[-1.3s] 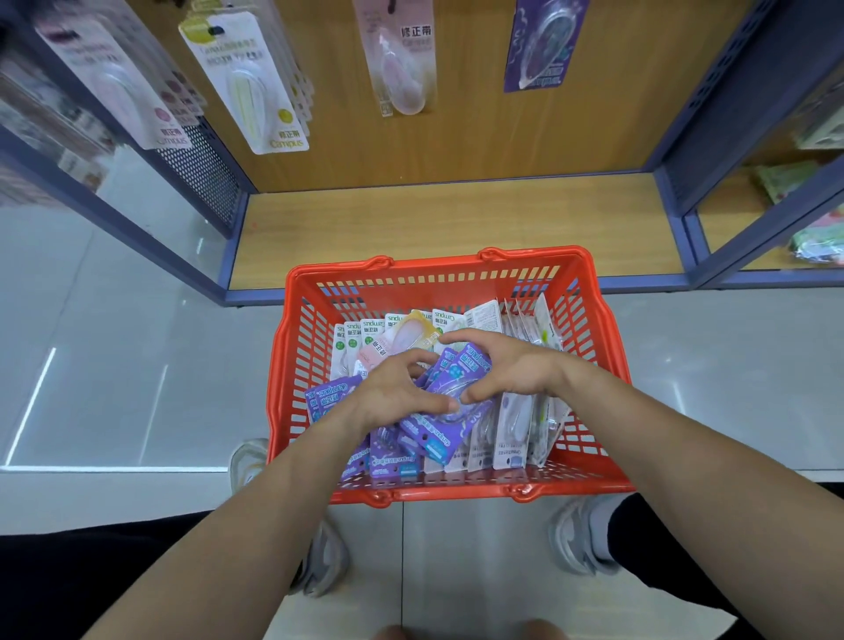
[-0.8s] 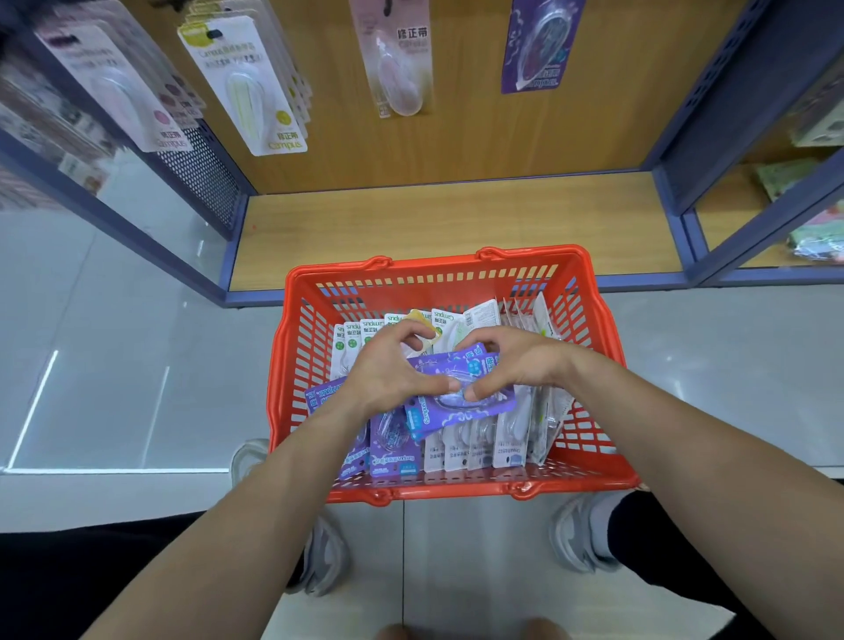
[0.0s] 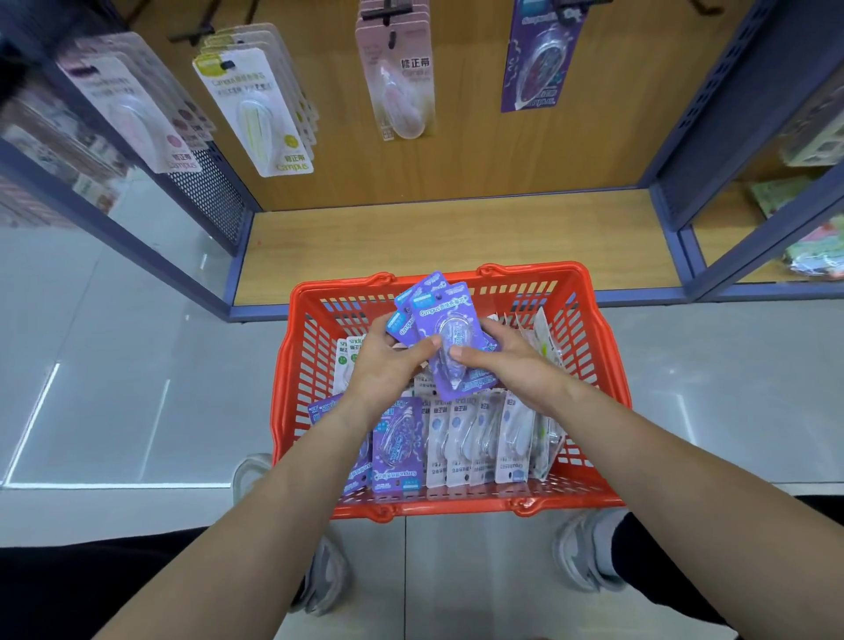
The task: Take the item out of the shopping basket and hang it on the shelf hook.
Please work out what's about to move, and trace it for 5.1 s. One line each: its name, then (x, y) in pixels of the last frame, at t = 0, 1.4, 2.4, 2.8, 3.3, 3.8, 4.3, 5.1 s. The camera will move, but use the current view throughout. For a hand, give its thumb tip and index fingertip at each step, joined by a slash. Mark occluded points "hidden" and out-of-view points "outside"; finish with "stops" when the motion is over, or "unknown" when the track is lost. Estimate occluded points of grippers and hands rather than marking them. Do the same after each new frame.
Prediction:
purple correction tape pack: (455, 343) (559, 133) (551, 31) hidden hidden hidden hidden hidden
purple correction tape pack: (425, 317) (431, 165) (458, 155) (533, 109) (563, 96) (575, 84) hidden hidden
purple correction tape pack: (406, 323) (462, 105) (420, 96) (454, 145) (470, 153) (529, 101) (541, 102) (549, 87)
left hand: (438, 341)/(412, 320) (430, 155)/(407, 130) (457, 143)/(427, 123) (462, 142)/(442, 121) (474, 148)/(458, 133) (533, 106)/(518, 78) (546, 94)/(524, 72) (369, 376)/(355, 343)
right hand: (445, 353)/(449, 332) (562, 139)/(577, 108) (530, 106)/(533, 115) (540, 134)/(559, 129) (574, 104)/(587, 109) (591, 120)/(612, 115) (612, 133)/(631, 124) (473, 329)/(484, 302)

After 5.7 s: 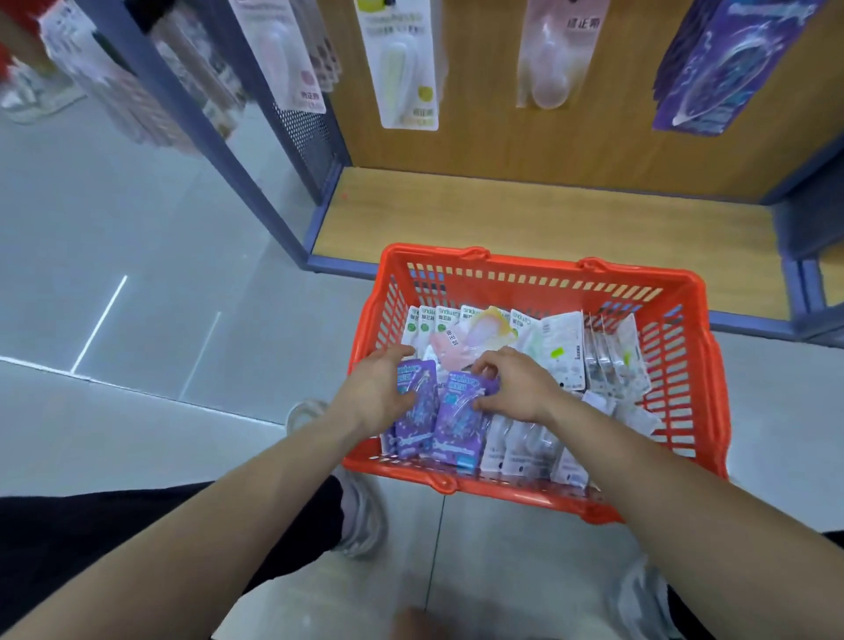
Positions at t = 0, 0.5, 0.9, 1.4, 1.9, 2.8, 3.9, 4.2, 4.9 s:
purple correction tape pack: (463, 418) (472, 403) (491, 340) (615, 325) (638, 337) (574, 276) (670, 126) (734, 103) (774, 83)
purple correction tape pack: (415, 406) (424, 406) (428, 346) (524, 301) (578, 284) hidden (583, 165) (608, 144) (600, 135)
purple correction tape pack: (392, 393) (394, 384) (396, 375) (473, 357) (530, 339) hidden hidden (642, 206) (676, 159)
left hand: (408, 395)/(404, 350) (432, 418)/(414, 373) (440, 355)/(419, 319) (554, 305)/(546, 262) (636, 310)/(601, 264) (559, 239)/(525, 192) (646, 124)/(614, 97) (649, 138)/(627, 85) (628, 131)/(612, 93)
right hand: (469, 409)/(475, 376) (484, 400)/(492, 378) (507, 328)/(509, 296) (642, 300)/(647, 258) (651, 312)/(627, 215) (592, 309)/(603, 262) (686, 137)/(674, 145) (741, 115)/(733, 134) (780, 88)/(762, 109)

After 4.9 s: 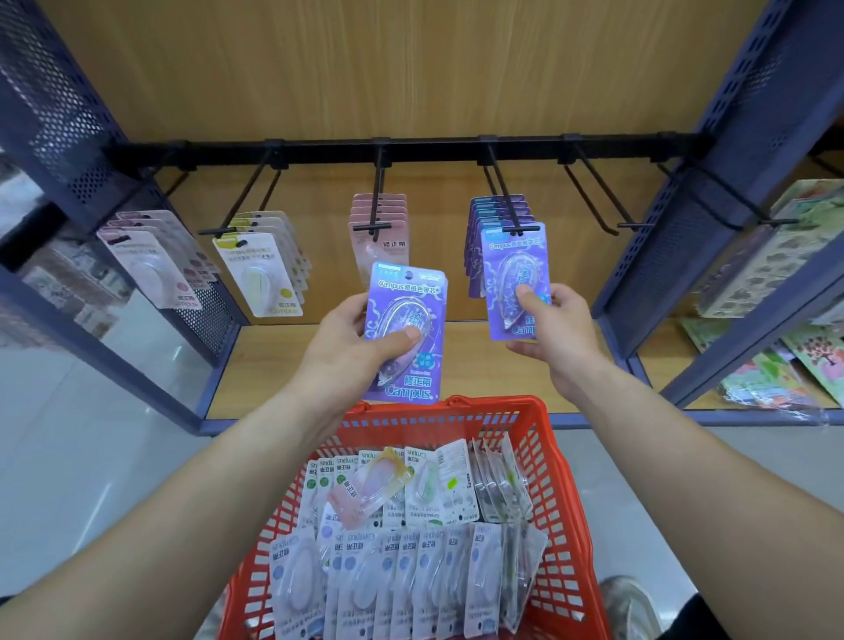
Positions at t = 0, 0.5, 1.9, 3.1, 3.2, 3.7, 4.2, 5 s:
purple correction tape pack: (517, 281) (506, 266) hidden hidden hidden hidden hidden hidden
purple correction tape pack: (404, 333) (421, 334) (550, 329) (501, 270) (498, 263) stops
purple correction tape pack: (452, 349) (463, 324) (491, 267) hidden hidden hidden hidden hidden
pink and yellow correction tape pack: (369, 487) (369, 487) (369, 487) (369, 487) (369, 487) (369, 487) (377, 481) (394, 492)
left hand: (417, 333)/(404, 305) (427, 332)/(414, 309) (497, 269)/(494, 241) (407, 316)/(406, 293) (409, 317)/(408, 294) (382, 447)/(373, 424) (358, 494)/(337, 465) (373, 508)/(363, 504)
right hand: (520, 286)/(519, 294) (506, 288)/(517, 286) (555, 316)/(558, 310) (511, 256)/(517, 267) (505, 255)/(514, 272) (488, 453)/(505, 438) (424, 494)/(430, 485) (391, 483)/(411, 455)

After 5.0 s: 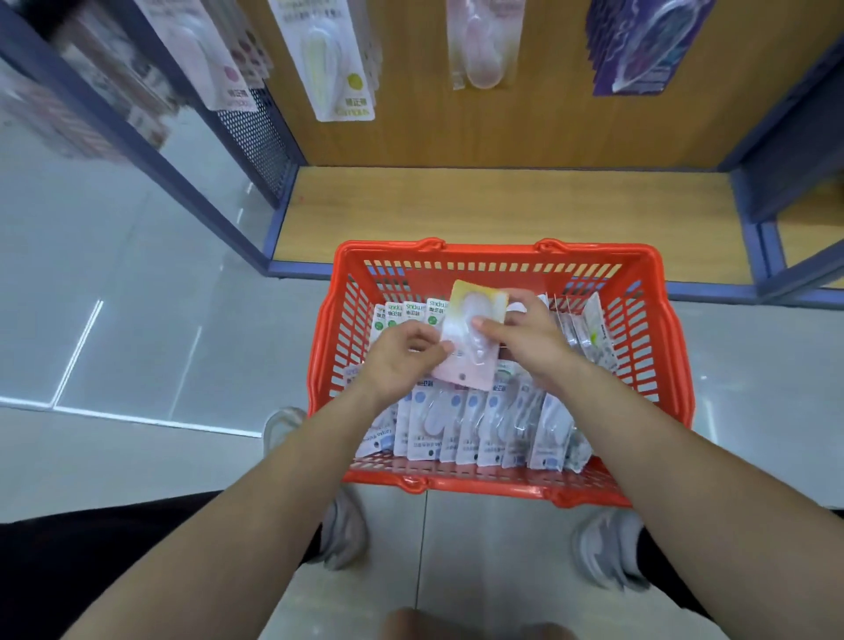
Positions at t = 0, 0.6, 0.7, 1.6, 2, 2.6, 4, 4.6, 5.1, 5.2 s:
pink and yellow correction tape pack: (471, 335) (534, 365) (532, 366) (481, 320) (503, 337) (481, 346) (530, 286) (531, 261) (595, 159) (600, 184)
white and blue correction tape pack: hidden hidden hidden (419, 295) (436, 314) (430, 277) (452, 268) (459, 271) (411, 152) (391, 151)
white and blue correction tape pack: hidden hidden hidden (373, 329) (393, 331) (375, 258) (450, 200) hidden hidden hidden
left hand: (449, 346)/(438, 342) (474, 410)/(444, 374) (476, 411)/(443, 372) (409, 286)/(393, 267) (443, 269)/(431, 258) (450, 262)/(437, 247) (452, 277)/(447, 259) (460, 264)/(453, 234) (428, 146)/(390, 121) (413, 154)/(366, 119)
right hand: (470, 324)/(491, 300) (537, 356)/(549, 338) (534, 355)/(546, 340) (495, 299)/(493, 297) (510, 311)/(510, 291) (494, 323)/(481, 314) (542, 258)/(542, 253) (541, 221)/(534, 223) (602, 163)/(588, 74) (639, 188)/(618, 116)

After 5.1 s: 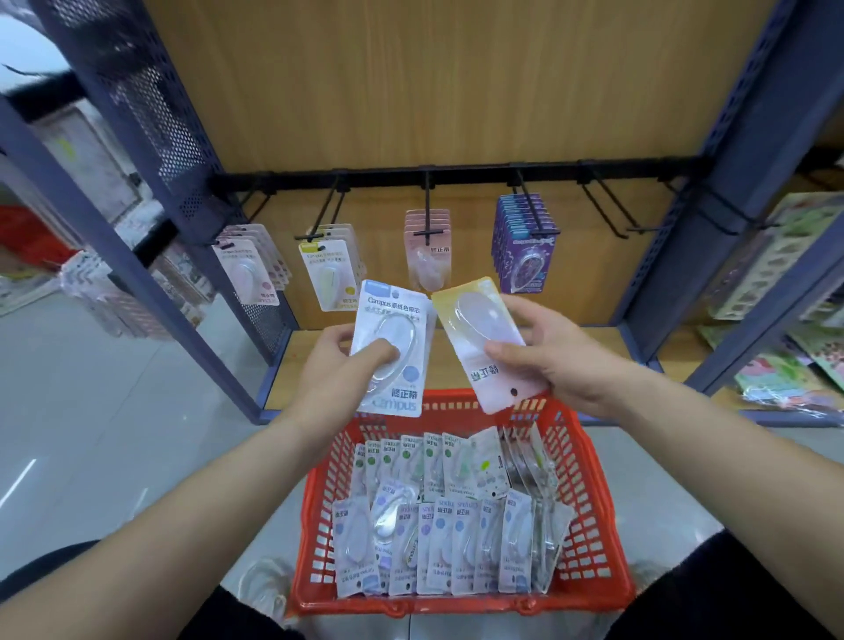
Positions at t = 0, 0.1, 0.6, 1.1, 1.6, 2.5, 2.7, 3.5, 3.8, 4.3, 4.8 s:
pink and yellow correction tape pack: (488, 344) (492, 358) (469, 391) (444, 351) (440, 307) (426, 266) stops
white and blue correction tape pack: (390, 348) (379, 346) (393, 338) (389, 349) (345, 333) (342, 323) (378, 316) (557, 293) (605, 297) (623, 275) (628, 245)
white and blue correction tape pack: hidden hidden (432, 315) (406, 313) (382, 311) (381, 298) (416, 289) (510, 291) (546, 296) (549, 304) (580, 293)
left hand: (399, 349)/(378, 331) (391, 350)/(365, 329) (409, 352)/(382, 322) (411, 358)/(382, 336) (354, 339)/(332, 319) (350, 329)/(332, 310) (390, 322)/(367, 307) (539, 304)/(522, 297) (557, 296)/(549, 296) (552, 303)/(537, 296) (577, 294)/(547, 283)
right hand: (483, 353)/(475, 309) (498, 366)/(492, 327) (468, 396)/(469, 348) (435, 340)/(440, 316) (435, 309)/(444, 303) (429, 283)/(438, 277) (419, 320)/(409, 316) (558, 310)/(562, 303) (602, 311)/(608, 303) (624, 285)/(628, 271) (607, 282)/(603, 289)

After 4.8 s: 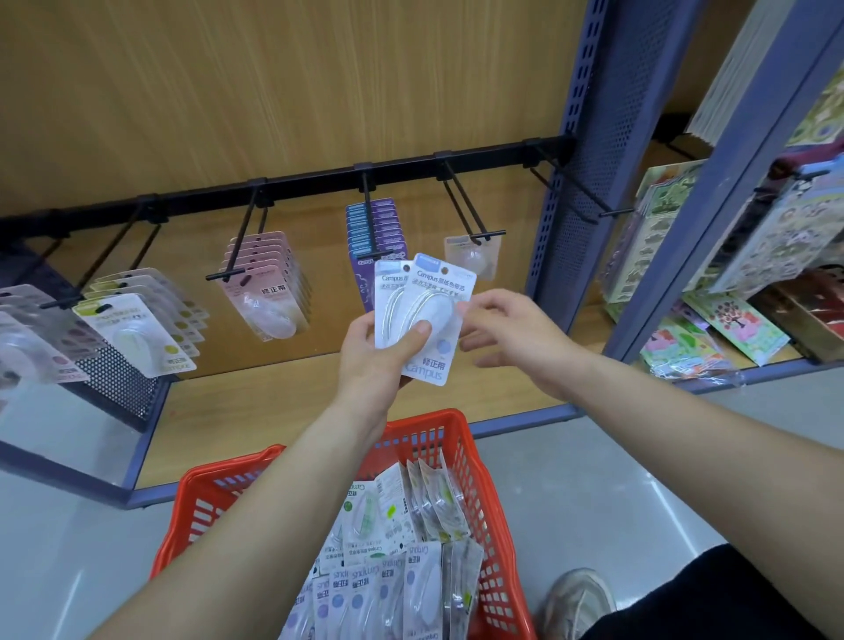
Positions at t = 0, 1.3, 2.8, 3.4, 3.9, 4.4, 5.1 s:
white and blue correction tape pack: (433, 319) (478, 275) hidden hidden hidden hidden hidden
white and blue correction tape pack: (390, 301) (435, 312) (473, 267) stops
bunch of white correction tape packs: hidden hidden (361, 622) (361, 622) (361, 623) (327, 585) (253, 550)
left hand: (425, 323)/(398, 310) (433, 327)/(421, 307) (328, 547)/(318, 514) (352, 608)/(318, 566) (376, 617)/(348, 580) (327, 574)/(297, 542) (235, 532)/(249, 488)
right hand: (455, 305)/(459, 310) (492, 279)/(495, 255) (428, 509)/(434, 478) (420, 582)/(424, 544) (402, 588)/(409, 555) (370, 559)/(376, 525) (260, 551)/(263, 477)

